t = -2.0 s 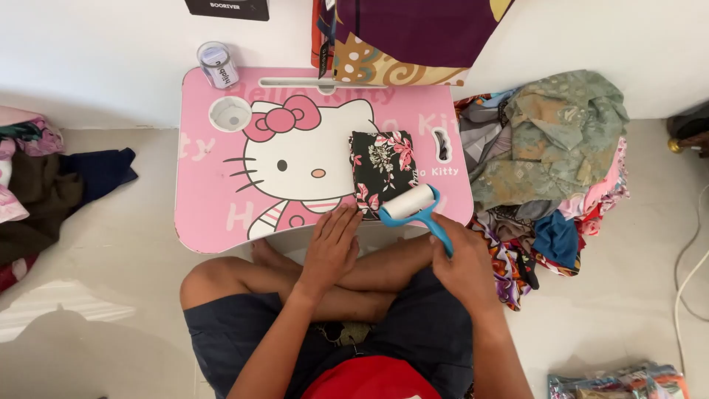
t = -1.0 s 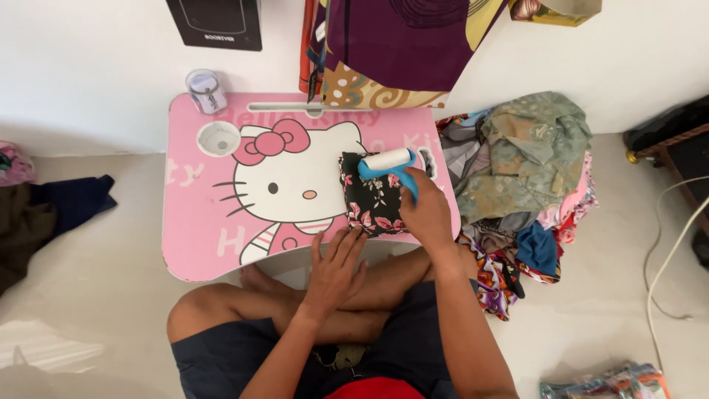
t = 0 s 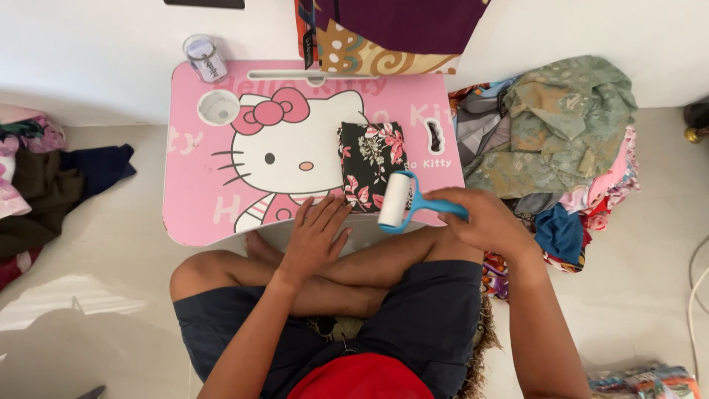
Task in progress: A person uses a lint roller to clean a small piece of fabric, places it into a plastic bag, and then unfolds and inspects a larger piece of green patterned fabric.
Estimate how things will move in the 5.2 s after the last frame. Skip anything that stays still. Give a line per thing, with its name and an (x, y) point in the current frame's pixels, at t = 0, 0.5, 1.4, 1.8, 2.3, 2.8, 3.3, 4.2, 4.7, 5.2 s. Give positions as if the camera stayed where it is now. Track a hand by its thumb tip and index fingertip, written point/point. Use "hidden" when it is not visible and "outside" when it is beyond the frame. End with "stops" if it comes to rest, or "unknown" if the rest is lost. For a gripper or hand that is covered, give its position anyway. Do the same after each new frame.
blue lint roller: (413, 204) (383, 160) (415, 198) (380, 164) (402, 122) outside outside hidden hidden hidden
left hand: (351, 227)/(352, 203) (370, 236)/(377, 205) (347, 235)/(348, 208) (352, 238)/(349, 212) (364, 237)/(354, 208) (354, 231)/(344, 204) (350, 219)/(338, 195) (226, 123)/(222, 121) (220, 45)/(219, 34) (218, 46)/(218, 47)
right hand: (444, 213)/(426, 198) (397, 181)/(392, 158) (440, 223)/(429, 200) (388, 198)/(388, 171) (414, 160)/(422, 127) outside outside (399, 195)/(406, 172) (419, 181)/(425, 164) (418, 189)/(426, 175)

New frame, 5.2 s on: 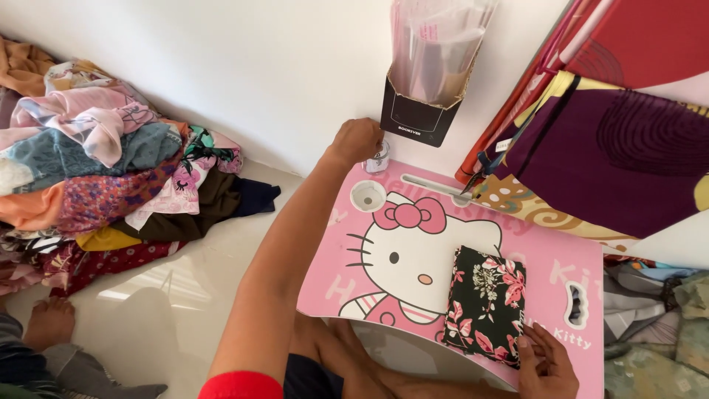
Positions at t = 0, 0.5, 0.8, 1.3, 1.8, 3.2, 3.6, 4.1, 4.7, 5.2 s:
small white hijabku label: hidden hidden hidden hidden hidden (360, 136) (414, 266) (498, 384) (510, 325) (495, 316)
left hand: (374, 143)/(373, 144) (373, 147)/(374, 146) (373, 137)/(375, 142) (373, 143)/(380, 139) (367, 139)/(381, 132) (346, 137)/(349, 132) (398, 267)/(399, 262) (479, 390)/(478, 374) (463, 383)/(460, 363) (427, 339)/(429, 324)
right hand: (521, 344)/(534, 331) (521, 340)/(533, 325) (522, 340)/(536, 326) (518, 336)/(532, 324) (519, 339)/(533, 327) (512, 333)/(523, 319) (519, 342)/(542, 333) (499, 388)/(519, 367) (514, 322)/(519, 303) (543, 330)/(543, 318)

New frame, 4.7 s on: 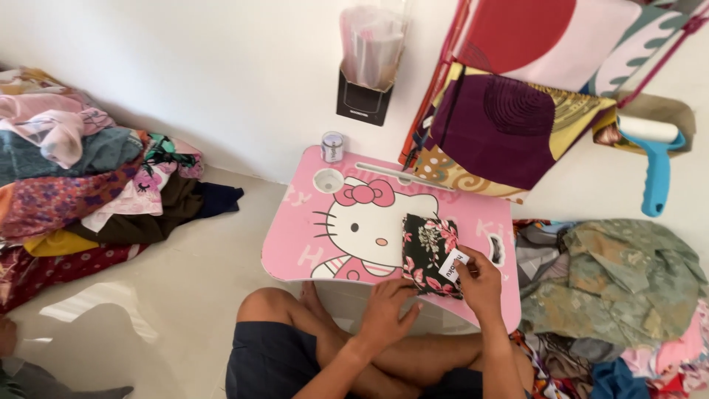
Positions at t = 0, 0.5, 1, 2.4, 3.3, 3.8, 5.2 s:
small white hijabku label: (453, 266) (440, 259) stops
left hand: (419, 307)/(416, 293) (388, 278)/(388, 266) (363, 119)/(367, 111) (342, 43)/(370, 21) (338, 241)/(351, 217) (345, 246)/(341, 212) (353, 238)/(336, 207)
right hand: (457, 265)/(459, 250) (479, 270)/(479, 262) (476, 272)/(476, 264) (471, 268)/(471, 261) (465, 265)/(466, 257) stops

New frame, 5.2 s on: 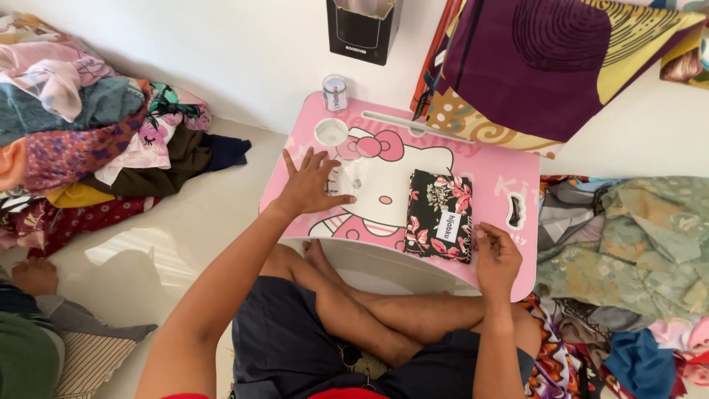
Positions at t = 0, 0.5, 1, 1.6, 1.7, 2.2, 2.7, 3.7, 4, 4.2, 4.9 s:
folded black floral fabric: (440, 216) (440, 216) (440, 216) (440, 216) (440, 216) (440, 216) (440, 216) (439, 214) (439, 220) (446, 233) (453, 231)
small white hijabku label: (449, 227) (449, 227) (449, 227) (449, 227) (449, 227) (449, 227) (449, 227) (455, 224) (460, 227) (460, 231) (465, 230)
clear plastic bag: (360, 183) (369, 196) (378, 193) (321, 150) (322, 156) (334, 187) (351, 185) (362, 185) stops
left hand: (354, 201)/(337, 167) (364, 190)/(353, 166) (368, 190)/(365, 184) (309, 163)/(291, 147) (310, 176)/(291, 164) (334, 217)/(286, 213) (369, 205)/(360, 173) (435, 292)/(437, 244) (446, 319)/(449, 268) (442, 314)/(453, 274) (420, 262)/(438, 232)
right hand: (480, 234)/(481, 224) (477, 233)/(479, 224) (477, 235)/(480, 226) (480, 234)/(482, 226) (480, 235)/(482, 226) (479, 233)/(481, 224) (479, 234)/(481, 225) (453, 241)/(456, 226) (450, 244)/(461, 227) (461, 250)/(459, 231) (453, 277)/(454, 252)

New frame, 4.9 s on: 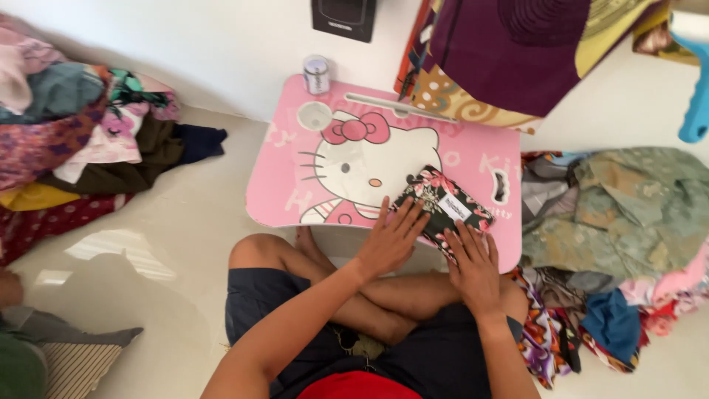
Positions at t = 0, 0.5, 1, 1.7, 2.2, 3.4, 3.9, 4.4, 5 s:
folded black floral fabric: (442, 211) (451, 221) (457, 225) (457, 222) (464, 218) (436, 206) (437, 206) (411, 267) (381, 297)
small white hijabku label: (454, 208) (454, 220) (461, 224) (461, 222) hidden hidden hidden hidden hidden
left hand: (411, 243)/(429, 212) (414, 244)/(430, 222) (423, 235)/(433, 229) (421, 243)/(429, 223) (431, 216)/(440, 187) (431, 197)/(427, 176) (425, 234)/(414, 216) (411, 249)/(409, 250) (377, 249)/(389, 251)
right hand: (444, 255)/(445, 230) (459, 261)/(454, 241) (466, 262)/(458, 244) (481, 257)/(471, 237) (486, 238)/(489, 229) (442, 215)/(437, 191) (447, 215)/(446, 191) (420, 276)/(417, 244) (386, 302)/(375, 267)

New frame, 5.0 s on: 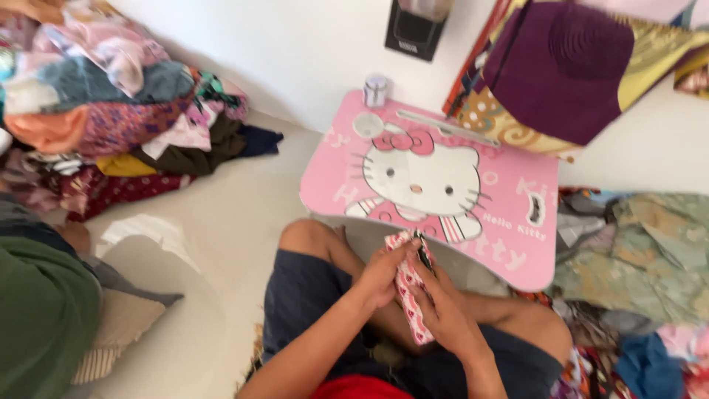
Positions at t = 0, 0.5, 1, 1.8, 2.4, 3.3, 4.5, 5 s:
folded black floral fabric: (412, 286) (423, 247) (429, 238) (501, 275) (473, 263) (438, 241) (446, 232) (467, 252)
clear plastic bag: (390, 174) (390, 174) (323, 137) (415, 156) (421, 108) (415, 181) (409, 176) (381, 140)
left hand: (413, 245)/(422, 249) (387, 182)/(354, 141) (314, 148)/(309, 147) (408, 148)/(403, 135) (406, 102)/(406, 80) (398, 165)/(401, 169) (400, 166)/(400, 164) (402, 165)/(413, 159)
right hand: (415, 294)/(410, 258) (426, 250)/(422, 224) (431, 238)/(429, 217) (505, 284)/(509, 258) (477, 268)/(477, 242) (442, 240)/(440, 217) (453, 234)/(452, 210) (472, 255)/(475, 233)

